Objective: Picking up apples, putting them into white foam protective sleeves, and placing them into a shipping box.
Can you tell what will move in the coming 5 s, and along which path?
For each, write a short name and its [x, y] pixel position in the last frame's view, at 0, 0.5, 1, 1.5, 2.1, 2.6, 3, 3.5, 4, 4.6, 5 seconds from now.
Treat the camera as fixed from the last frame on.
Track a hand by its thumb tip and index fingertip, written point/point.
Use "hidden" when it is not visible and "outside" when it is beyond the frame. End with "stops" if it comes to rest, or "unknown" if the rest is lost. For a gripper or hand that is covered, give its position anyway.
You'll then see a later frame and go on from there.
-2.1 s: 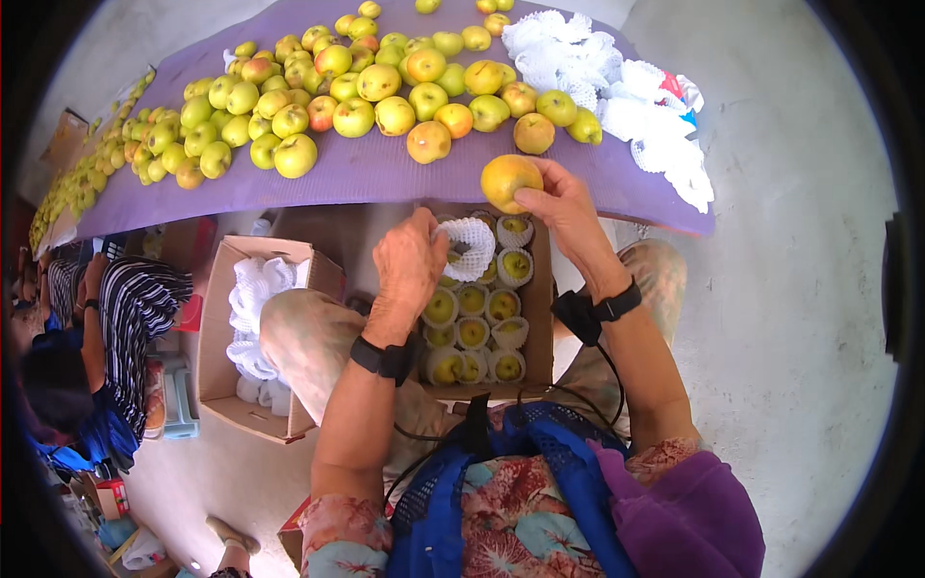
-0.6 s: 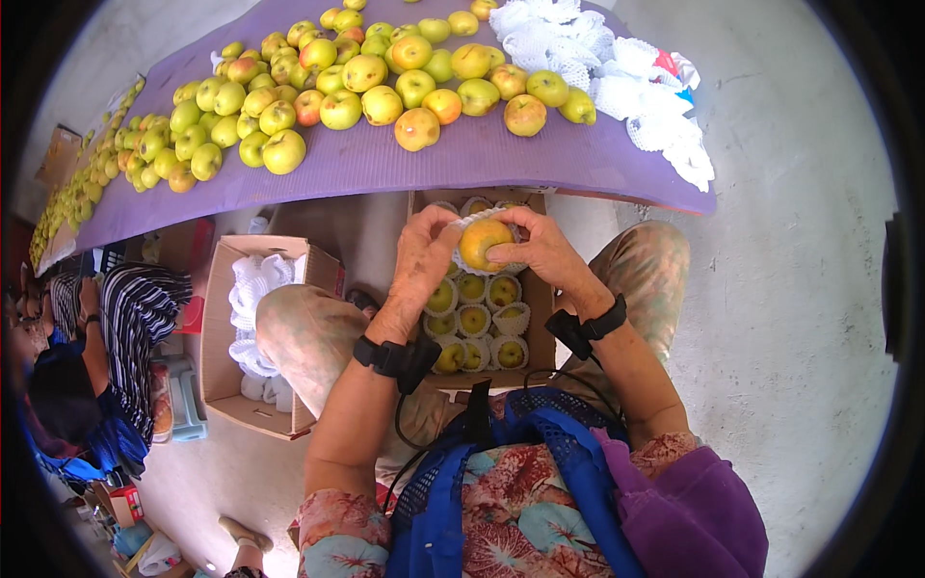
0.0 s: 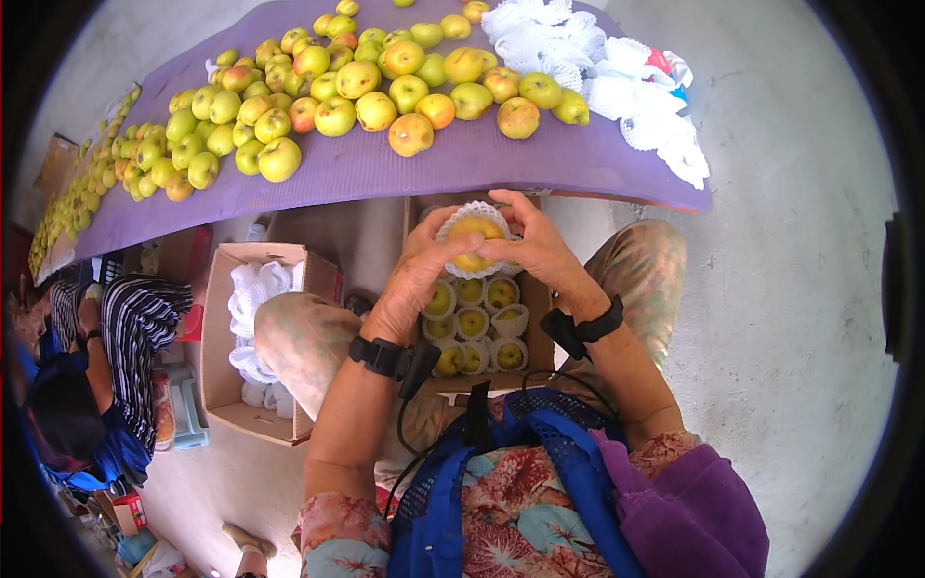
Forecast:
orange-yellow apple: [474, 241] [465, 229] [468, 232] [482, 232] [486, 241] [469, 238] [466, 236] [443, 211] [470, 241] [485, 298] [478, 295]
white foam sleeve: [474, 237] [465, 229] [468, 232] [482, 232] [486, 241] [469, 240] [466, 237] [443, 212] [469, 241] [484, 299] [477, 295]
left hand: [478, 235]/[469, 211] [465, 220]/[456, 199] [470, 225]/[459, 205] [454, 213]/[466, 211] [458, 230]/[455, 228] [473, 231]/[467, 212] [467, 231]/[459, 211] [448, 211]/[435, 184] [415, 196]/[386, 179] [414, 203]/[397, 185] [430, 211]/[414, 193]
right hand: [482, 248]/[490, 197] [502, 225]/[500, 207] [503, 243]/[496, 217] [491, 240]/[491, 208] [497, 246]/[491, 214] [490, 250]/[484, 213] [469, 257]/[472, 213] [446, 228]/[444, 189] [476, 248]/[474, 216] [485, 305]/[484, 282] [479, 298]/[479, 280]

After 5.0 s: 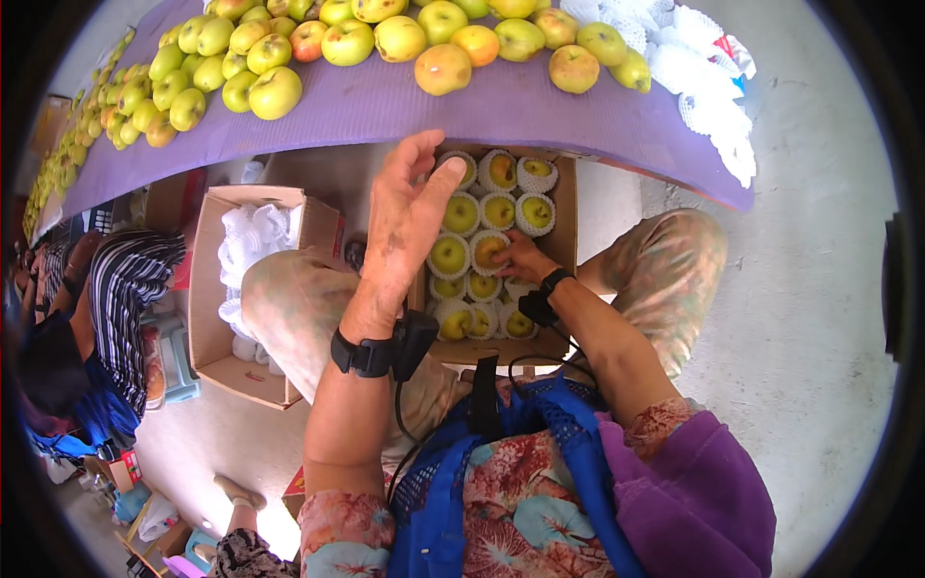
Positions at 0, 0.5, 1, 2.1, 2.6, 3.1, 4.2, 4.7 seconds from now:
orange-yellow apple: [491, 251] [485, 248] [483, 250] [487, 253] [487, 250] [485, 249] [483, 256] [516, 249]
white foam sleeve: [490, 251] [484, 248] [483, 250] [487, 253] [486, 251] [485, 252] [483, 256] [516, 249]
left hand: [459, 166]/[439, 140] [477, 168]/[469, 148] [491, 183]/[486, 161] [498, 205]/[496, 175] [497, 207]/[494, 179] [498, 212]/[496, 185] [495, 223]/[495, 195] [497, 223]/[498, 191]
right hand: [492, 256]/[494, 235] [488, 252]/[489, 234] [487, 252]/[489, 234] [489, 260]/[494, 236] [490, 255]/[490, 240] [491, 258]/[493, 235] [480, 270]/[490, 235] [514, 246]/[514, 248]

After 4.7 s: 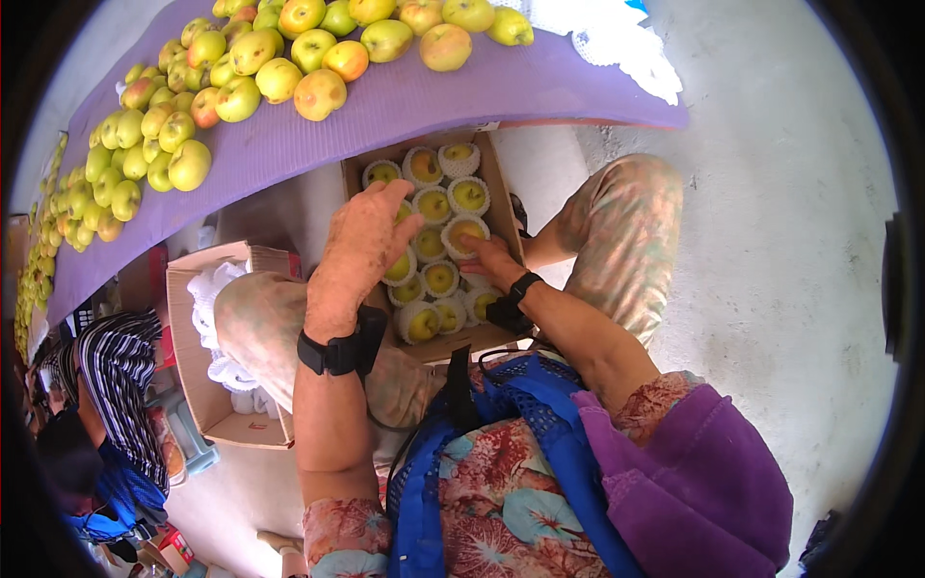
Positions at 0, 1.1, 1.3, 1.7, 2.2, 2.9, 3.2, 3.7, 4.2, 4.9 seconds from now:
left hand: [415, 220]/[409, 189] [449, 243]/[436, 238] [456, 240]/[433, 237] [470, 250]/[450, 241] [464, 250]/[448, 240] [469, 248]/[456, 229] [468, 247]/[448, 227] [465, 251]/[450, 239] [443, 235]/[423, 224] [458, 263]/[451, 259]
right hand: [461, 235]/[464, 237] [464, 242]/[472, 247] [462, 244]/[475, 244] [461, 252]/[484, 242] [465, 255]/[482, 236] [483, 226]/[486, 216] [496, 193]/[492, 184] [494, 185]/[491, 179] [498, 187]/[495, 177] [528, 181]/[521, 170]

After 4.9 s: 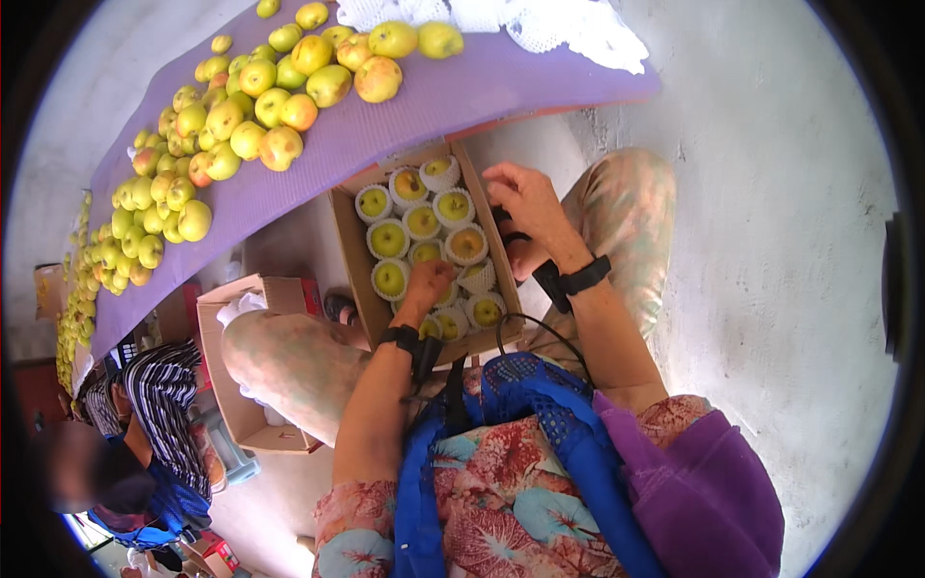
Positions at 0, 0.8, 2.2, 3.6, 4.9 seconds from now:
white foam sleeve: hidden hidden [482, 13] [414, 163] [425, 215]
white foam sleeve: hidden hidden hidden [401, 107] [494, 34]
left hand: [454, 274]/[451, 270] [466, 268]/[463, 268] [394, 262]/[389, 240] [391, 181]/[392, 168] [405, 220]/[389, 194]
right hand: [493, 185]/[487, 175] [461, 190]/[455, 178] [474, 54]/[481, 36] [423, 135]/[430, 106] [418, 204]/[408, 180]

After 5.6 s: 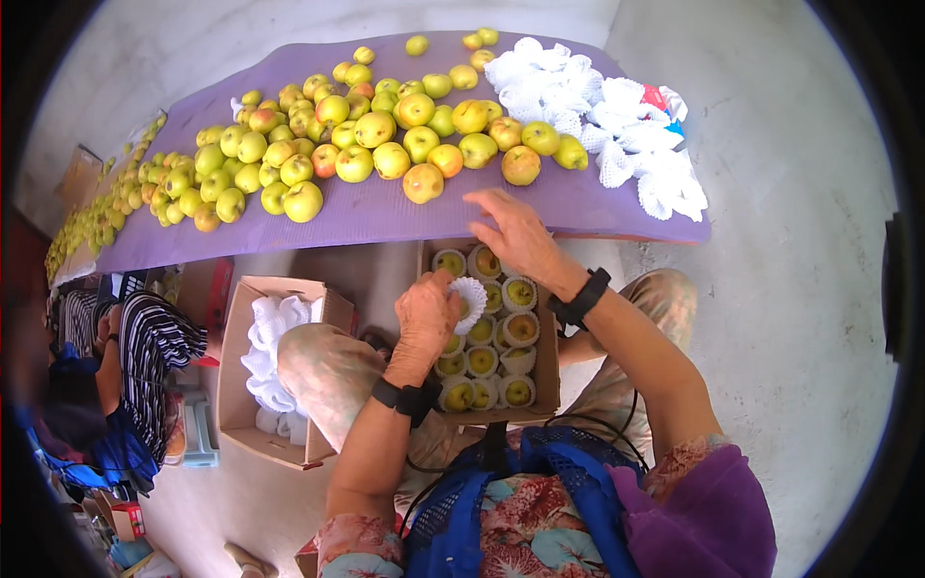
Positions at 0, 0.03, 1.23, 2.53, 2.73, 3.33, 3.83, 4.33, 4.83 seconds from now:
yellow-green blushed apple: [423, 184] [423, 184] [446, 206] [474, 284] [477, 282] [458, 271] [460, 273] [460, 264] [470, 276]
white foam sleeve: [464, 305] [463, 305] [442, 283] [465, 275] [473, 274] [458, 270] [461, 272] [461, 261] [473, 271]
left hand: [456, 293]/[449, 281] [453, 294]/[446, 283] [427, 277]/[413, 268] [445, 273]/[442, 276] [457, 277]/[450, 272] [451, 266]/[442, 243] [457, 270]/[447, 247] [456, 259]/[448, 239] [466, 266]/[454, 246]
right hand: [474, 238]/[470, 211] [470, 224]/[464, 194] [447, 225]/[448, 186] [472, 308]/[481, 264] [474, 307]/[483, 263] [481, 285]/[481, 261] [493, 277]/[486, 265] [477, 279]/[481, 247] [480, 274]/[477, 258]

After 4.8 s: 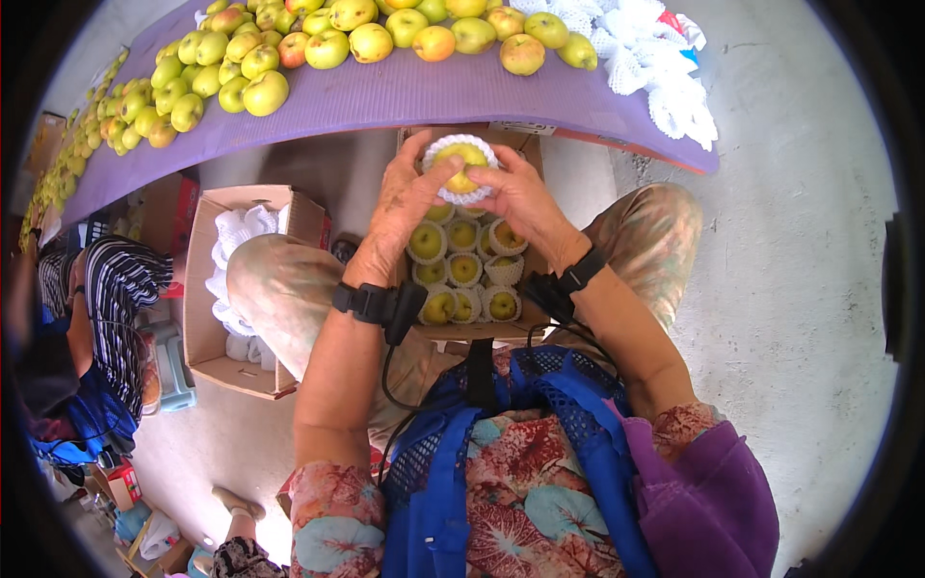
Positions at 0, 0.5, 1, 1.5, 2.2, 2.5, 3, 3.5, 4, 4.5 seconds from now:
yellow-green blushed apple: [461, 168] [470, 238] stops
white foam sleeve: [461, 169] [470, 238] stops
left hand: [458, 154]/[444, 135] [418, 141]/[415, 133] [446, 165]/[444, 155] [458, 181]/[456, 165] [463, 189]/[461, 172] [462, 193]/[462, 176] [462, 195]/[461, 175] [461, 198]/[461, 179] [462, 200]/[461, 182] [462, 205]/[462, 187]
right hand: [473, 166]/[470, 151] [472, 237]/[470, 239] [464, 241]/[465, 243] [465, 236]/[464, 232] [468, 242]/[463, 244] [466, 239]/[463, 242] [474, 243]/[470, 245] [470, 244]/[469, 244] [470, 249]/[468, 249] [469, 239]/[462, 240]

